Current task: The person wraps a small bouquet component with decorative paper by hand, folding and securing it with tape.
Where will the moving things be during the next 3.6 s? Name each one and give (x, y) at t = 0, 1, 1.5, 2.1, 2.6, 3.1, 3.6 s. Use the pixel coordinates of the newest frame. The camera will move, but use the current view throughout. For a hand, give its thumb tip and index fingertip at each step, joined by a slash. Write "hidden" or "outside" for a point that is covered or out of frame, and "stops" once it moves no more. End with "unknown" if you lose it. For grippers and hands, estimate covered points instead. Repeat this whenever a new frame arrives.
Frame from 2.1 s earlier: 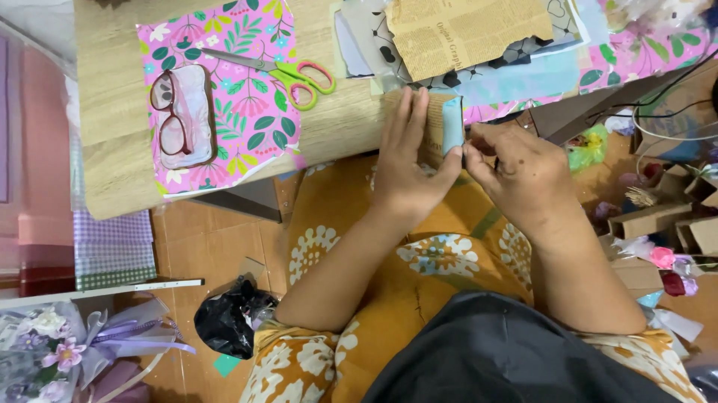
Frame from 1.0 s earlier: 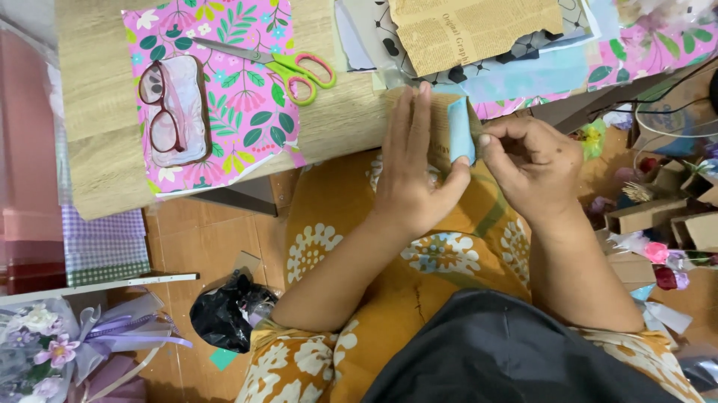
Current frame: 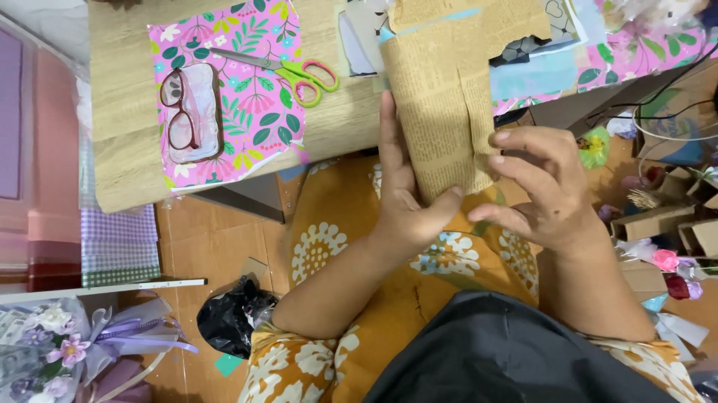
brown newsprint wrapping sheet: (443, 112) (478, 115) (458, 104) (477, 120) (496, 133) (503, 137) (481, 146)
light blue wrapped box: (387, 36) (477, 39) (473, 156) (502, 46) (522, 69) (528, 79) (495, 102)
left hand: (460, 182)/(384, 100) (469, 180)/(432, 101) (441, 176)/(394, 91) (459, 181)/(431, 112) (470, 192)/(472, 137) (474, 194)/(487, 148) (490, 179)/(451, 108)
right hand: (470, 218)/(493, 161) (465, 197)/(497, 198) (501, 190)/(523, 187) (506, 147)/(545, 120) (535, 115)/(550, 105) (545, 113)/(544, 119) (520, 131)/(517, 139)

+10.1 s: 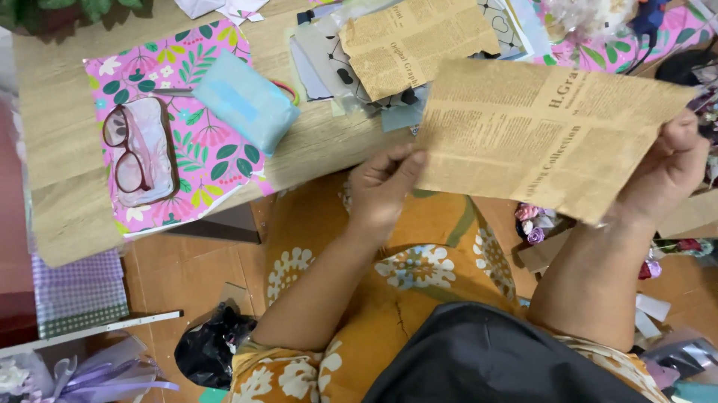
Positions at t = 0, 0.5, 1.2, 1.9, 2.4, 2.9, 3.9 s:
brown newsprint wrapping sheet: (544, 134) (438, 196) (431, 225) (445, 201) (454, 188) (464, 187) (411, 197)
left hand: (418, 160)/(418, 151) (418, 170)/(419, 140) (438, 196)/(435, 191) (436, 193)/(446, 207) (457, 209)/(458, 214) (453, 206)/(454, 212) (363, 161)/(356, 159)
right hand: (666, 131)/(674, 107) (565, 188)/(606, 143) (466, 202)/(461, 176) (466, 200)/(468, 203) (474, 185)/(482, 198) (553, 108)/(554, 111) (543, 64)/(541, 44)

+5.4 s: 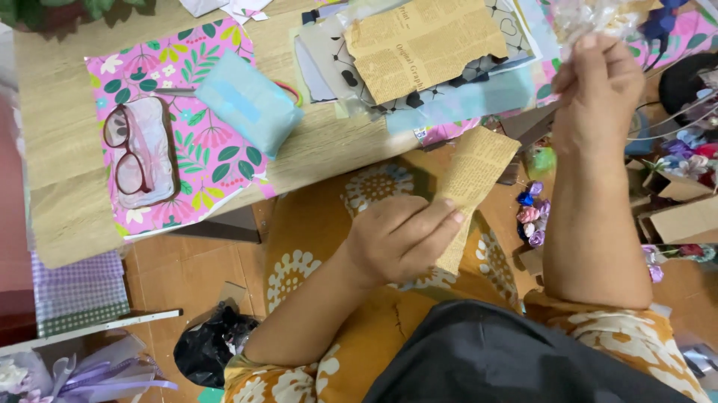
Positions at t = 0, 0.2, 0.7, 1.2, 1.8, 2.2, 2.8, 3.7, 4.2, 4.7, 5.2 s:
brown newsprint wrapping sheet: (471, 185) (443, 189) (371, 138) (342, 119) (390, 144) (398, 139) (410, 131) (387, 129) (413, 107) (445, 128) (450, 125)
left hand: (453, 217)/(456, 218) (412, 212)/(420, 206) (276, 153)/(268, 154) (243, 162)/(229, 150) (429, 204)/(433, 199) (430, 200)/(422, 218) (440, 202)/(413, 237) (422, 198)/(424, 191) (424, 203)/(424, 199) (450, 222)/(445, 220) (436, 216)/(439, 204)
right hand: (585, 42)/(582, 60) outside (622, 14)/outside (458, 143)/(465, 134) (443, 200)/(440, 190) (450, 201)/(454, 193) (469, 172)/(473, 174) (638, 42)/(638, 40) (583, 41)/(602, 27) (528, 143)/(494, 111) (532, 140)/(535, 140)

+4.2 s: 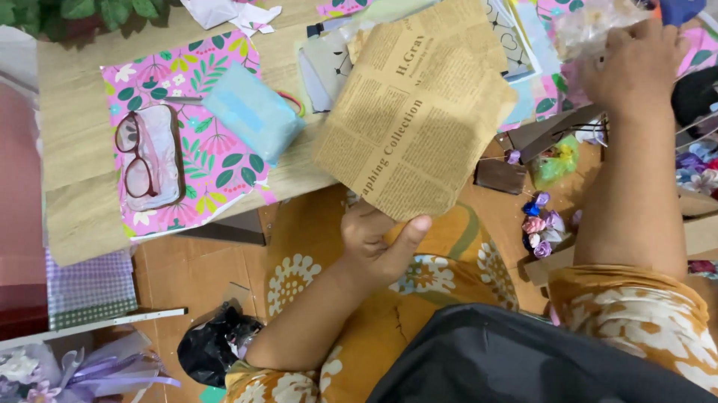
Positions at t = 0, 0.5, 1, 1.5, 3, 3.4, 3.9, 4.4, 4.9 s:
brown newsprint wrapping sheet: (413, 123) (446, 143) (451, 139) (436, 165) (364, 216) (372, 222) (380, 216) (394, 203) (441, 191)
left hand: (422, 218)/(423, 214) (449, 237)/(444, 235) (435, 231)/(438, 218) (379, 203)/(392, 198) (423, 218)/(425, 210) (427, 209)/(429, 225) (433, 203)/(435, 226) (444, 201)/(445, 182) (423, 255)/(423, 267)
right hand: (593, 53)/(612, 40) (529, 160)/(497, 127) (533, 158)/(536, 157) (485, 200)/(572, 132) (440, 212)/(444, 207) (452, 201)/(455, 205) (482, 170)/(483, 176) outside (558, 143)/(486, 173)

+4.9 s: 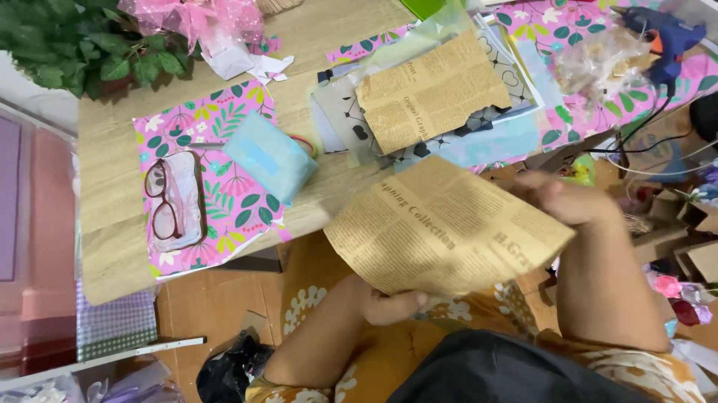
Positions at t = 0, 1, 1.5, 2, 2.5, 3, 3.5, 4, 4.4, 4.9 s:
brown newsprint wrapping sheet: (443, 229) (422, 77) (422, 60) (402, 82) (409, 123) stops
light blue wrapped box: (269, 157) (269, 157) (269, 157) (269, 157) (269, 157) (269, 157) (269, 157) (269, 157) (251, 147) (376, 204)
left hand: (424, 297)/(426, 307) (397, 124)/(385, 78) (400, 145)/(389, 107) (405, 148)/(419, 133) (506, 280)/(517, 284) (516, 308)/(494, 329) (522, 308)/(531, 288) (356, 176)/(337, 165) (285, 161)/(250, 131) (311, 221)/(331, 168)
right hand: (553, 183)/(488, 207) (493, 94)/(518, 43) (401, 113)/(405, 78) (427, 87)/(441, 56) (426, 86)/(439, 53) (425, 88)/(439, 54) (428, 90)/(442, 56) (429, 83)/(440, 55) (470, 85)/(465, 82) (434, 216)/(466, 168)

